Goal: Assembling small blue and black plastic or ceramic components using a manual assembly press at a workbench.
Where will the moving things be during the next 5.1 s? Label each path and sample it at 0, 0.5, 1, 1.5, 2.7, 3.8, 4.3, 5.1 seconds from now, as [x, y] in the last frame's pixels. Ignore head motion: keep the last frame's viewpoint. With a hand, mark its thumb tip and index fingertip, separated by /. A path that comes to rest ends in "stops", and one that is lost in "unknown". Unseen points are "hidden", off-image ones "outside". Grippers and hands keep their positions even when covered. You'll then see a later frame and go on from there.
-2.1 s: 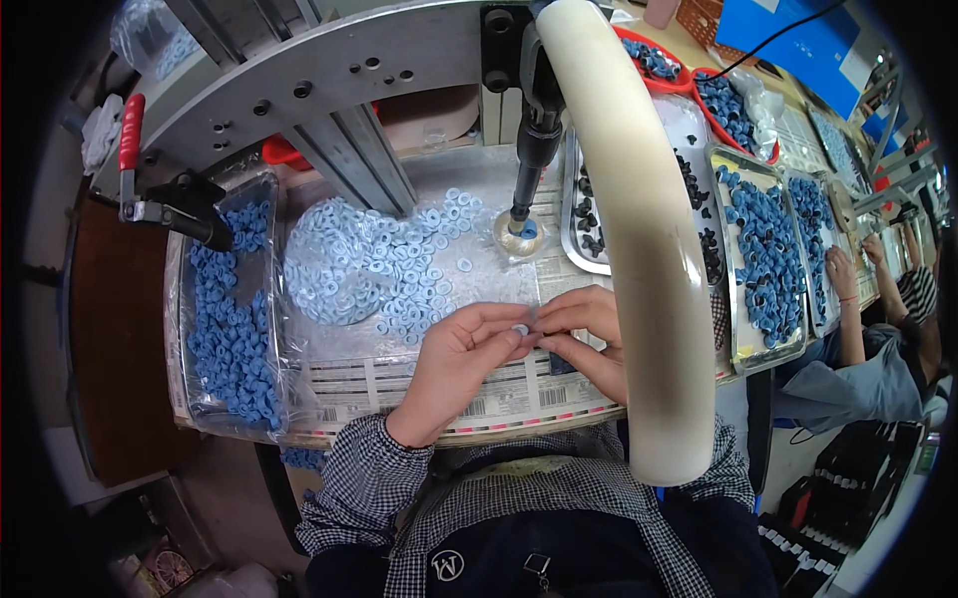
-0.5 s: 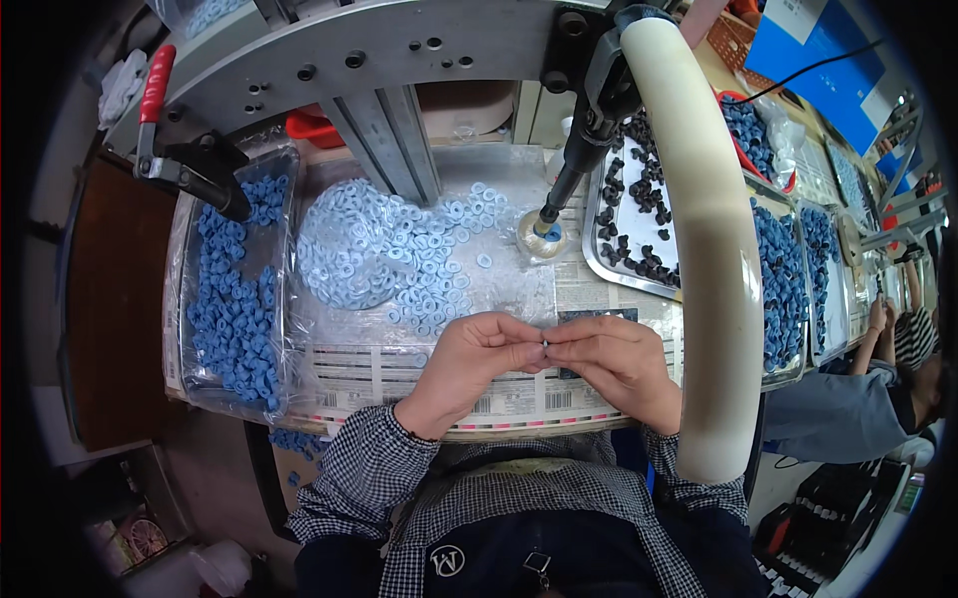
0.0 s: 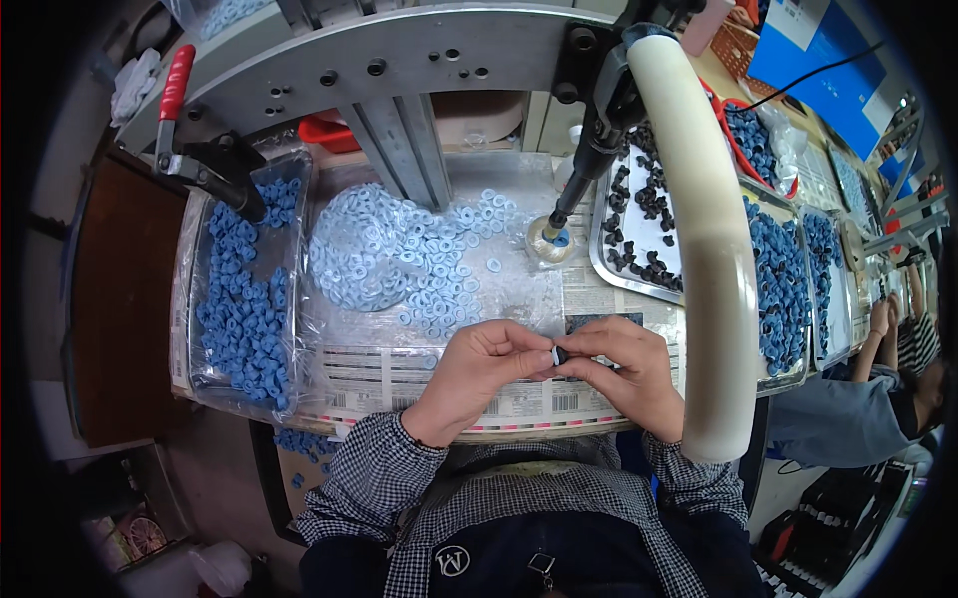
light blue ring: [554, 356] [607, 327] [592, 336] [606, 340] hidden [566, 362] [561, 365] [563, 374]
small black component: [561, 356] [614, 328] [600, 336] [612, 341] hidden [576, 362] [568, 366] [571, 377]
left hand: [544, 357]/[551, 347] [316, 260]/[325, 252] [275, 229]/[273, 220] [284, 229]/[280, 207] [540, 380]/[544, 344] [550, 379]/[548, 346] [551, 382]/[547, 347] [550, 392]/[550, 354]
right hand: [566, 373]/[564, 344] [609, 343]/[611, 317] [594, 350]/[592, 323] [603, 355]/[602, 325] [649, 340]/[644, 321] [575, 378]/[577, 344] [569, 383]/[570, 351] [565, 392]/[576, 360]

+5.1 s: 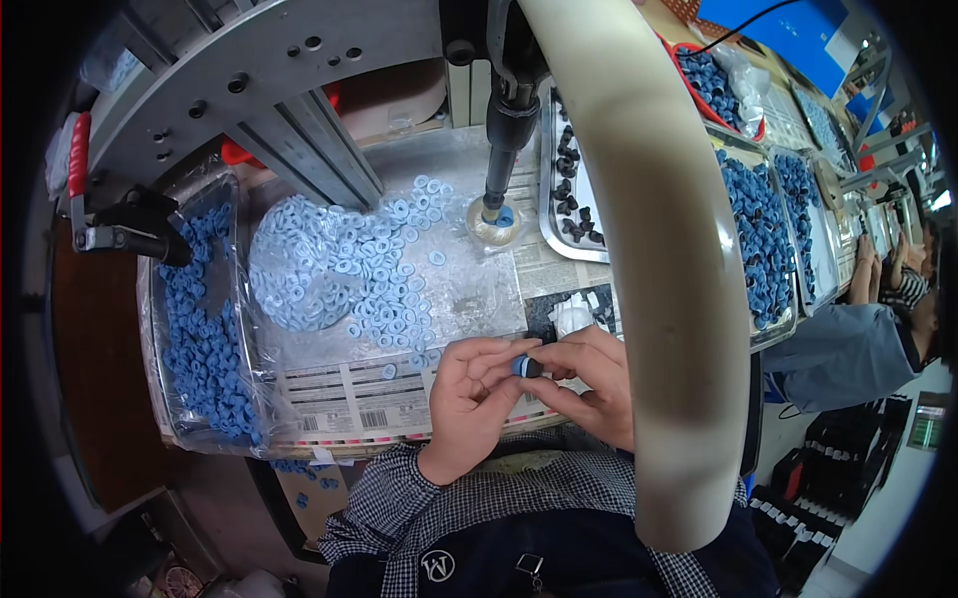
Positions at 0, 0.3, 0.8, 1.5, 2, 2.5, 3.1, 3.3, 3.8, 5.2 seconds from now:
press lever with cream handle: [674, 247] [674, 247] [585, 193] [546, 25] outside hidden [633, 205] [674, 171] stops
small black component: [534, 368] [527, 361] hidden hidden hidden [501, 209] hidden hidden hidden hidden
blue plastic cap: [518, 366] [512, 362] [482, 325] [344, 144] [497, 219] [516, 211] [502, 219] stops
small clear bottle with white cap: hidden hidden hidden [518, 136] [518, 136] [518, 136] [518, 136] [518, 136] [519, 129] [617, 335]
left hand: [516, 385]/[508, 346] [507, 370]/[501, 343] [566, 285]/[609, 254] [327, 179]/[297, 116] [489, 223]/[488, 201] [507, 224]/[501, 189] [444, 296]/[387, 204] [329, 357]/[278, 299] [230, 353]/[204, 328] [458, 334]/[427, 282]
right hand: [531, 385]/[535, 351] [527, 379]/[536, 350] [628, 239]/[632, 210] [678, 190]/[684, 174] [727, 160]/[734, 135] unknown

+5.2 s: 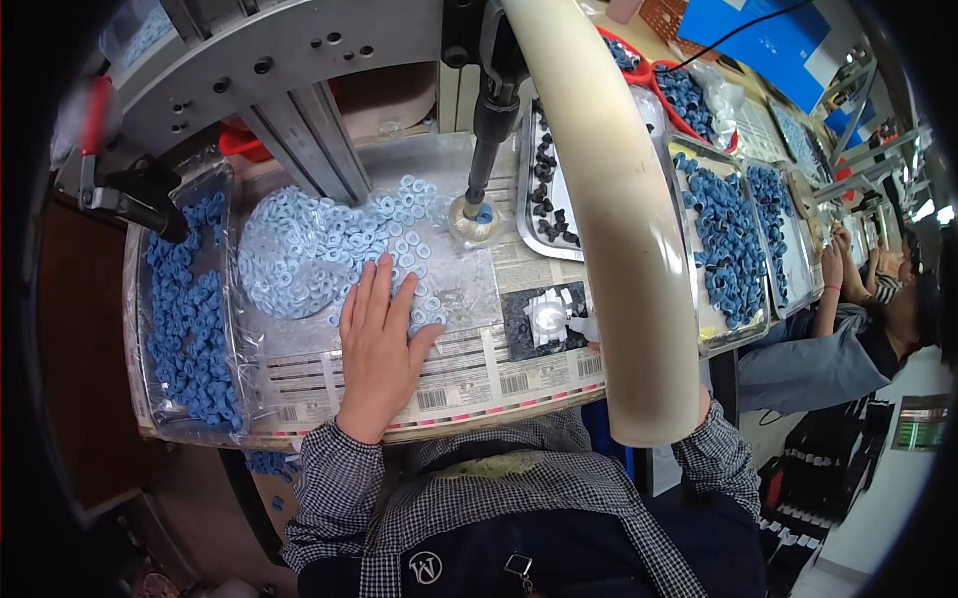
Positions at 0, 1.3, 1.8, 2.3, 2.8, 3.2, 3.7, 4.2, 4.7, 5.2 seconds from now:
small clear bottle with white cap: [590, 329] hidden hidden hidden hidden hidden hidden hidden [479, 137] [479, 137]
small black component: hidden hidden hidden hidden [615, 224] [599, 267] [488, 330] [490, 348] [488, 351] [552, 299]
light blue ring: hidden hidden hidden hidden hidden [438, 271] [482, 329] [485, 349] [481, 352] [543, 300]
left hand: [436, 328]/[408, 277] [412, 321]/[401, 293] [401, 320]/[394, 294] [391, 234]/[393, 227] [406, 242]/[409, 236] [423, 275]/[434, 259] [473, 330]/[486, 298] [472, 348]/[473, 333] [472, 352]/[472, 341] [262, 307]/[266, 290]
right hand: [602, 346]/[604, 310] [483, 161]/[498, 127] [611, 187]/[613, 181] [612, 194]/[613, 181] [615, 237]/[610, 214] [601, 283]/[601, 253] [506, 347]/[500, 334] [504, 359]/[495, 344] [497, 368]/[482, 336] [552, 315]/[550, 289]

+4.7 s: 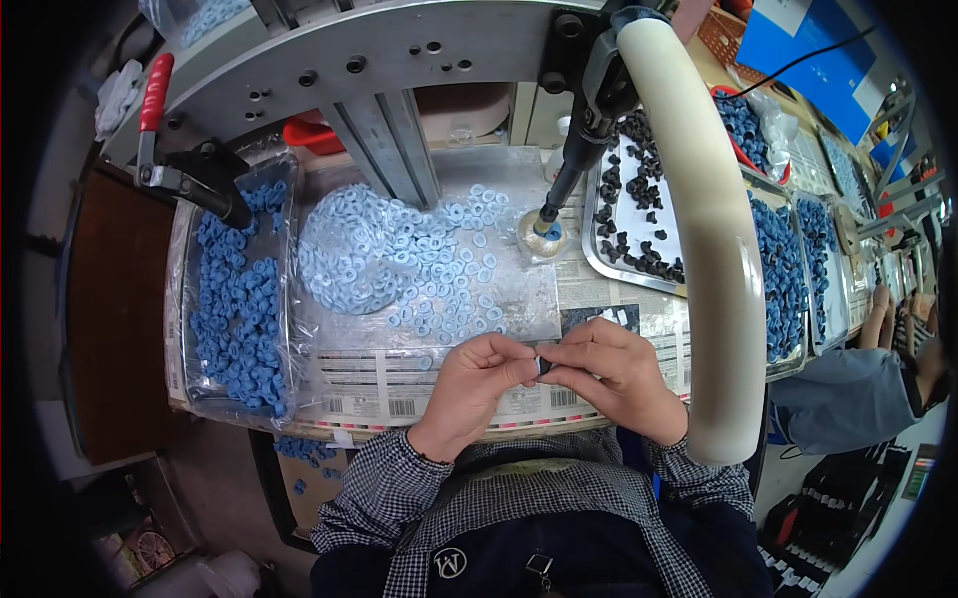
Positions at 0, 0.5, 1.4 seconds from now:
small black component: [545, 365] [611, 320] [617, 336]
light blue ring: [537, 365] [602, 320] [610, 335]
left hand: [528, 364]/[530, 354] [325, 301]/[331, 285] [264, 311]/[274, 292]
right hand: [551, 382]/[542, 350] [609, 336]/[611, 311] [623, 350]/[623, 328]

